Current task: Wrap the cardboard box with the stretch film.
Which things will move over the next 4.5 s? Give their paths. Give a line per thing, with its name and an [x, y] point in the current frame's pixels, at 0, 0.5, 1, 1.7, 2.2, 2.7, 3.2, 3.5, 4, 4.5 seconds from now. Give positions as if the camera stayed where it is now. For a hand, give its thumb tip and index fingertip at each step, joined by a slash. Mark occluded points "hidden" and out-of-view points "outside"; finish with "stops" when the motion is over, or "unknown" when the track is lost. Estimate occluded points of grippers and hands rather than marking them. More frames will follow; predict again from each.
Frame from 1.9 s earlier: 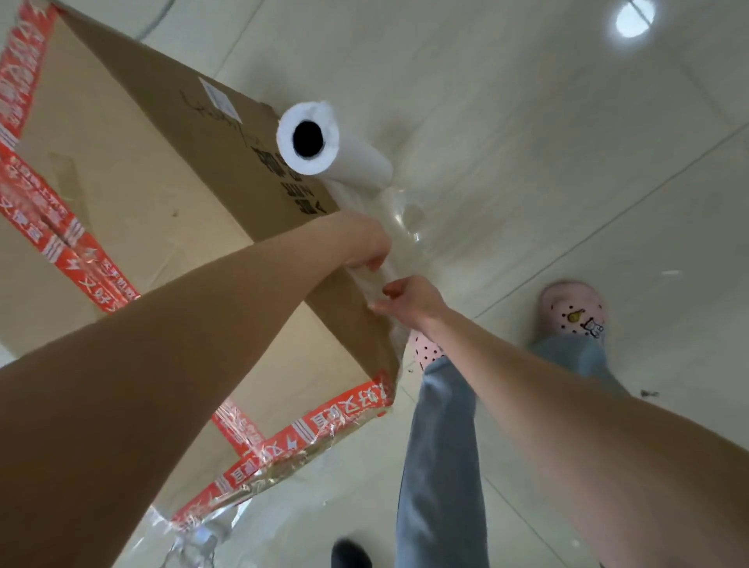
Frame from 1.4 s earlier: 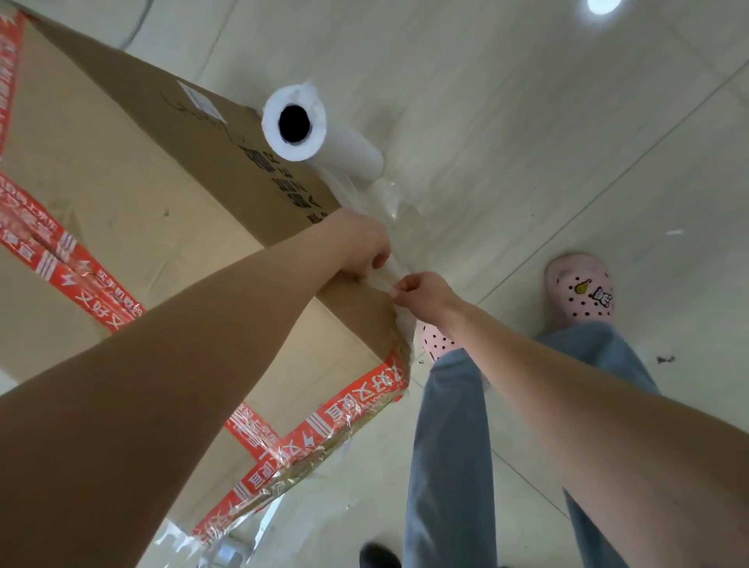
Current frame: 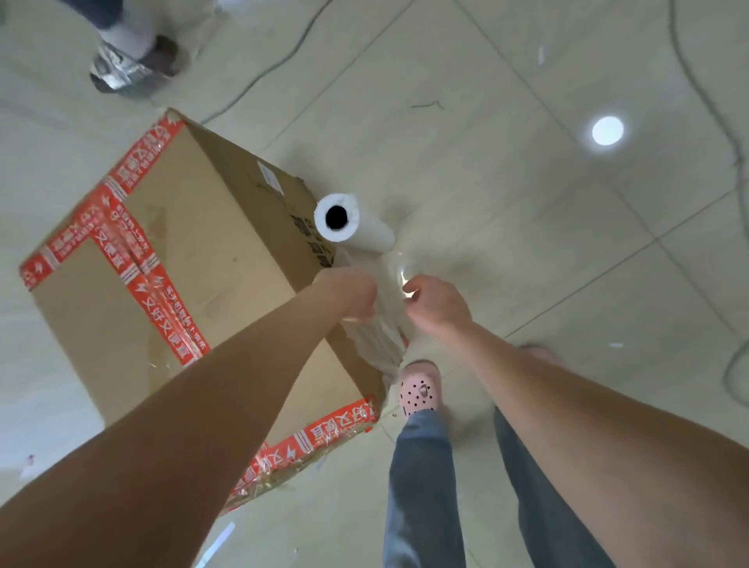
white stretch film roll: [352, 224] [354, 228] [350, 225] [331, 196] [309, 159] [320, 142] [281, 120] [275, 131] [249, 126] [235, 135]
left hand: [364, 302]/[353, 309] [321, 204]/[315, 182] [314, 197]/[318, 202] [293, 168]/[303, 167] [276, 135]/[271, 142] [275, 106]/[280, 106] [247, 92]/[238, 96] [232, 97]/[225, 101] [208, 97]/[204, 105] [196, 108]/[189, 117]
right hand: [410, 300]/[401, 287] [357, 206]/[374, 180] [337, 195]/[340, 196] [310, 166]/[311, 167] [295, 128]/[294, 126] [294, 117]/[302, 110] [263, 74]/[255, 75] [244, 103]/[250, 99] [220, 83]/[215, 92] [202, 107]/[217, 103]

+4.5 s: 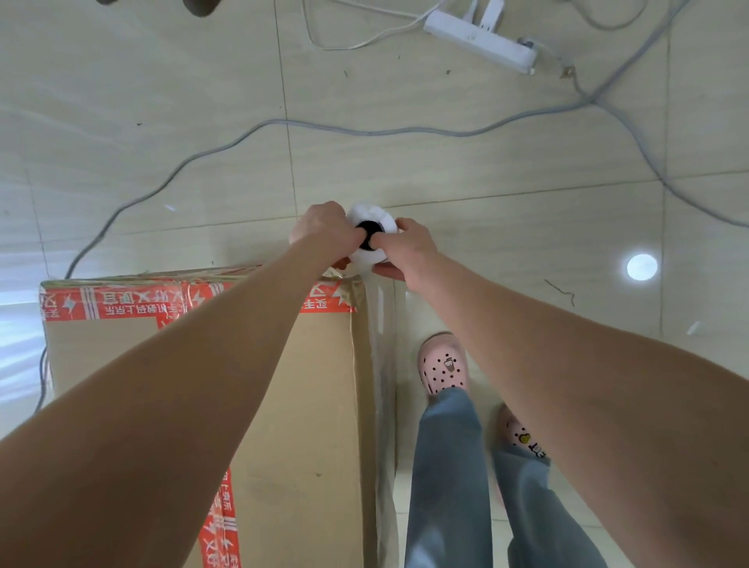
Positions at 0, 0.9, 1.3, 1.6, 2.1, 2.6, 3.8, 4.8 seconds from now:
white stretch film roll: [370, 235] [331, 226] [321, 203] [319, 193] [308, 188] [241, 182] [189, 181] [149, 179]
left hand: [359, 233]/[346, 245] [316, 232]/[311, 242] [299, 198]/[304, 199] [297, 184]/[298, 176] [285, 186]/[280, 177] [230, 185]/[218, 195] [168, 186]/[182, 183] [136, 188]/[136, 184]
right hand: [368, 243]/[382, 227] [338, 228]/[335, 220] [322, 190]/[335, 167] [327, 182]/[324, 174] [311, 171]/[307, 167] [241, 177]/[253, 160] [173, 169]/[172, 166] [128, 171]/[138, 162]

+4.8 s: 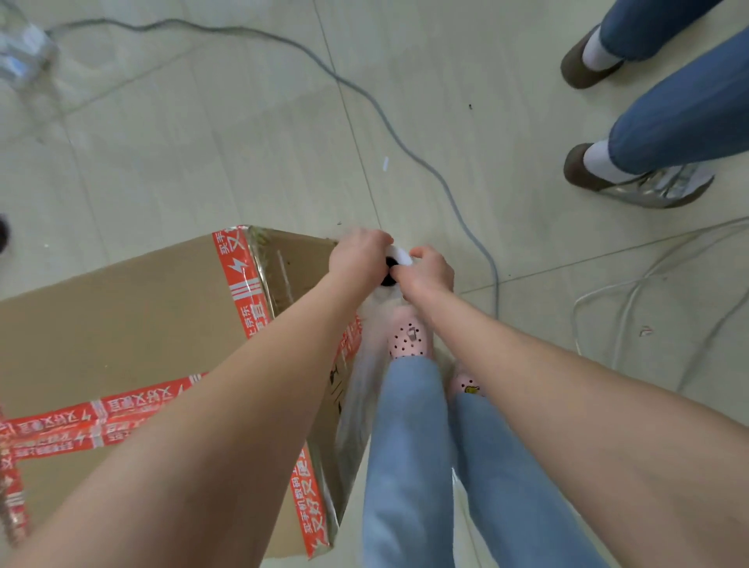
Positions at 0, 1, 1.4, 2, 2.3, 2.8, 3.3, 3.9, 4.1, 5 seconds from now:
white stretch film roll: [392, 271] [343, 202] [326, 180] [258, 180] [246, 184] [210, 171] [208, 168] [160, 161] [160, 160] [114, 167]
left hand: [380, 260]/[387, 239] [328, 200]/[320, 200] [310, 177]/[304, 179] [247, 185]/[241, 191] [231, 178]/[243, 173] [198, 179]/[201, 189] [187, 167]/[191, 152] [155, 168]/[158, 184] [140, 160]/[142, 157] [99, 177]/[98, 176]
right hand: [394, 266]/[409, 247] [349, 202]/[360, 184] [330, 169]/[329, 154] [265, 178]/[274, 174] [240, 174]/[253, 160] [209, 159]/[214, 145] [201, 162]/[212, 152] [158, 145]/[154, 137] [161, 144]/[153, 143] [102, 150]/[103, 157]

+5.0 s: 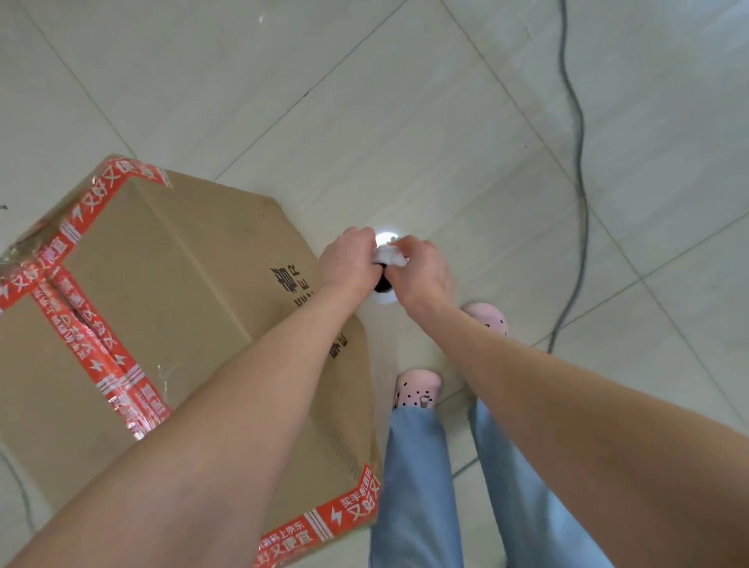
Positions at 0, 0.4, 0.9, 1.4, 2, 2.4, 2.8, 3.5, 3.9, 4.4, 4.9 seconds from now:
white stretch film roll: [385, 274] [348, 242] [339, 224] [306, 202] [269, 181] [259, 161] [252, 137] [214, 113] [173, 113] [157, 120] [119, 129]
left hand: [368, 255]/[369, 254] [339, 242]/[322, 243] [316, 210]/[317, 206] [291, 194]/[289, 184] [251, 181]/[242, 181] [244, 158]/[238, 151] [225, 134]/[225, 132] [188, 106]/[189, 108] [159, 118]/[151, 127] [141, 124]/[145, 127] [114, 135]/[102, 144]
right hand: [399, 262]/[392, 247] [353, 232]/[363, 218] [341, 214]/[336, 200] [312, 191]/[312, 175] [276, 174]/[289, 158] [263, 144]/[250, 134] [253, 130]/[264, 119] [211, 105]/[222, 93] [171, 105]/[194, 99] [151, 112]/[171, 102] [113, 116]/[118, 107]

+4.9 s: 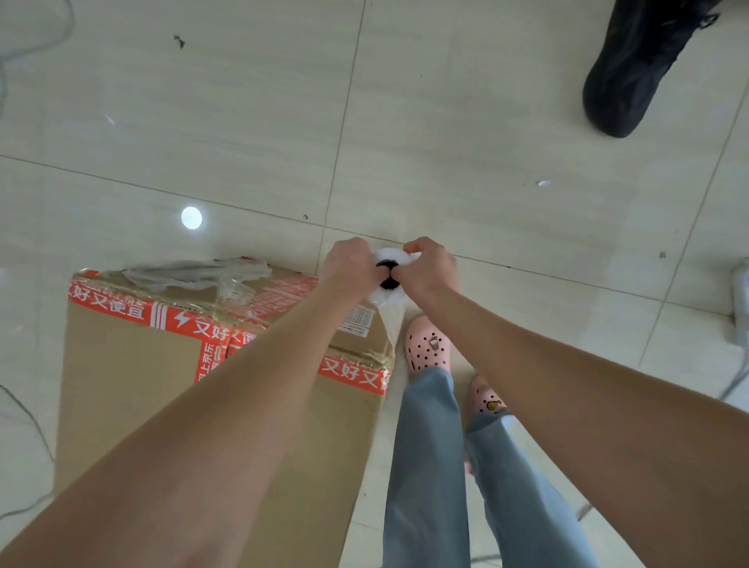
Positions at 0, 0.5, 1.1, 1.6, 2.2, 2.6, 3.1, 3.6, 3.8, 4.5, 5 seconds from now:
white stretch film roll: [390, 274] [390, 259] [364, 243] [325, 215] [305, 196] [276, 200] [277, 194] [220, 212] [217, 227] [176, 217] [167, 206]
left hand: [380, 268]/[367, 275] [374, 248]/[370, 245] [351, 236]/[342, 219] [308, 210]/[299, 214] [286, 194]/[289, 199] [261, 208]/[258, 213] [252, 194]/[258, 184] [209, 215]/[204, 225] [204, 233]/[198, 236] [165, 224]/[160, 235] [148, 206]/[149, 204]
right hand: [398, 268]/[404, 247] [398, 256]/[402, 230] [375, 238]/[374, 213] [325, 211]/[343, 188] [301, 187]/[299, 169] [278, 195]/[281, 185] [273, 187]/[275, 182] [213, 198]/[220, 181] [212, 220]/[226, 203] [169, 205]/[177, 194] [148, 195]/[162, 181]

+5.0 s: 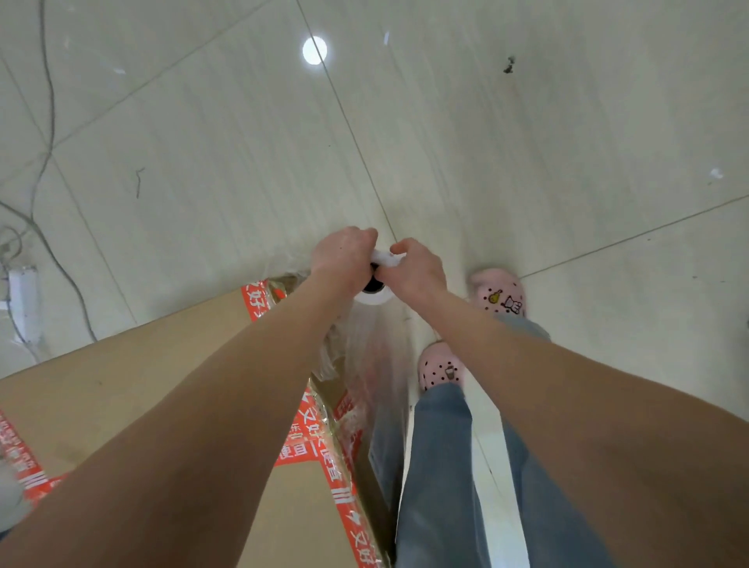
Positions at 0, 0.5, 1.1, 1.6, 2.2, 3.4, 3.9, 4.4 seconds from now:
white stretch film roll: [376, 276] [352, 250] [311, 246] [311, 252] [292, 235] [233, 210] [206, 216] [179, 198]
left hand: [363, 257]/[363, 249] [336, 239]/[334, 233] [295, 239]/[290, 238] [294, 247]/[299, 242] [275, 231]/[278, 231] [223, 218]/[218, 223] [199, 224]/[194, 230] [172, 209]/[182, 217]
right hand: [377, 266]/[392, 248] [358, 249]/[365, 231] [315, 239]/[329, 221] [304, 252]/[322, 226] [289, 224]/[297, 193] [224, 208]/[242, 185] [204, 205]/[210, 192] [164, 182]/[167, 161]

